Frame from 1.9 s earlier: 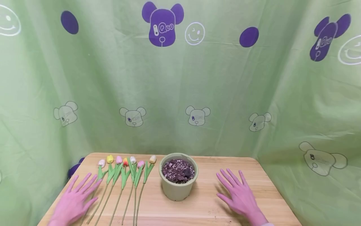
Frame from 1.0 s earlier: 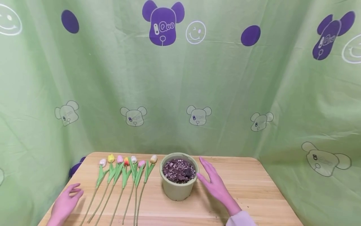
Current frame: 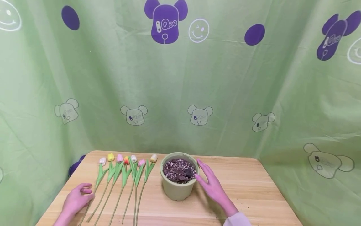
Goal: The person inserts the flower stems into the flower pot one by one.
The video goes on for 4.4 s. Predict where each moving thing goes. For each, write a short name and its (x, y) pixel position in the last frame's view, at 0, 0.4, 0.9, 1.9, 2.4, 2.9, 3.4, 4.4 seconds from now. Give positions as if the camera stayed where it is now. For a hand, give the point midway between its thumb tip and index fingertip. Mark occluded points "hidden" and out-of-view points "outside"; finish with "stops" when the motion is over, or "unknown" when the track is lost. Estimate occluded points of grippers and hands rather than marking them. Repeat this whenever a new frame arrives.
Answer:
white artificial tulip: (96, 185) (96, 185) (95, 185) (99, 176) (111, 166) (129, 155) (149, 145) (171, 133)
left hand: (103, 188) (104, 189) (104, 188) (109, 178) (121, 170) (139, 158) (159, 148) (180, 136)

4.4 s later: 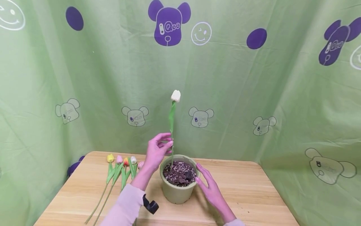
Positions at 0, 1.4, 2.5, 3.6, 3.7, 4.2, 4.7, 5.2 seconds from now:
white artificial tulip: (172, 134) (191, 136) (195, 142) (194, 145) (195, 145) (195, 147) stops
left hand: (181, 138) (200, 142) (203, 146) (202, 150) (202, 150) (202, 152) stops

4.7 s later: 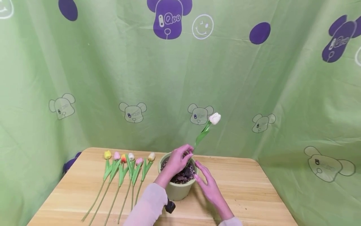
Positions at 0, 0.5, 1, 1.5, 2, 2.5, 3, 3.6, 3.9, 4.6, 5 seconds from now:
left hand: (202, 152) (202, 152) (202, 154) (201, 154) (202, 152) (202, 153) (200, 150) (182, 144) (165, 143) (125, 162) (113, 172)

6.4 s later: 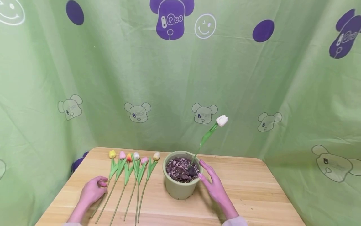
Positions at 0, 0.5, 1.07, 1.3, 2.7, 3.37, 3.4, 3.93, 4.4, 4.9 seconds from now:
yellow artificial tulip: (109, 180) (106, 180) (106, 180) (106, 181) (109, 172) (115, 166) (116, 165) (128, 156) (144, 149) (160, 139)
left hand: (118, 183) (115, 184) (117, 187) (116, 186) (119, 180) (125, 173) (126, 173) (138, 166) (152, 159) (168, 149)

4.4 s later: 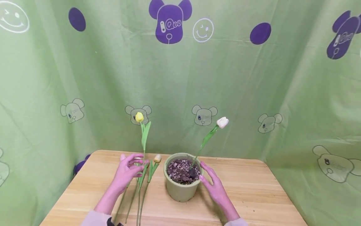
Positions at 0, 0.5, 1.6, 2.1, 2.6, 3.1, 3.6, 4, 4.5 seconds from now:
yellow artificial tulip: (144, 151) (160, 140) (183, 127) (189, 128) (189, 132) (190, 135) (188, 136) (188, 137) (191, 139)
left hand: (153, 161) (169, 151) (191, 137) (197, 137) (197, 141) (197, 144) (197, 146) (197, 147) (197, 150)

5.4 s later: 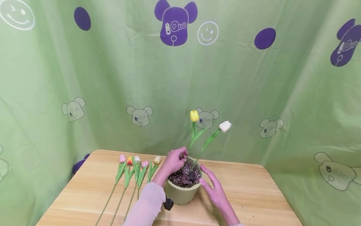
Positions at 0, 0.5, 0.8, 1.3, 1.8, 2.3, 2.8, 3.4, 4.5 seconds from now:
left hand: (195, 157) (194, 158) (194, 159) (194, 157) (195, 156) (195, 154) (184, 151) (140, 163) (122, 189)

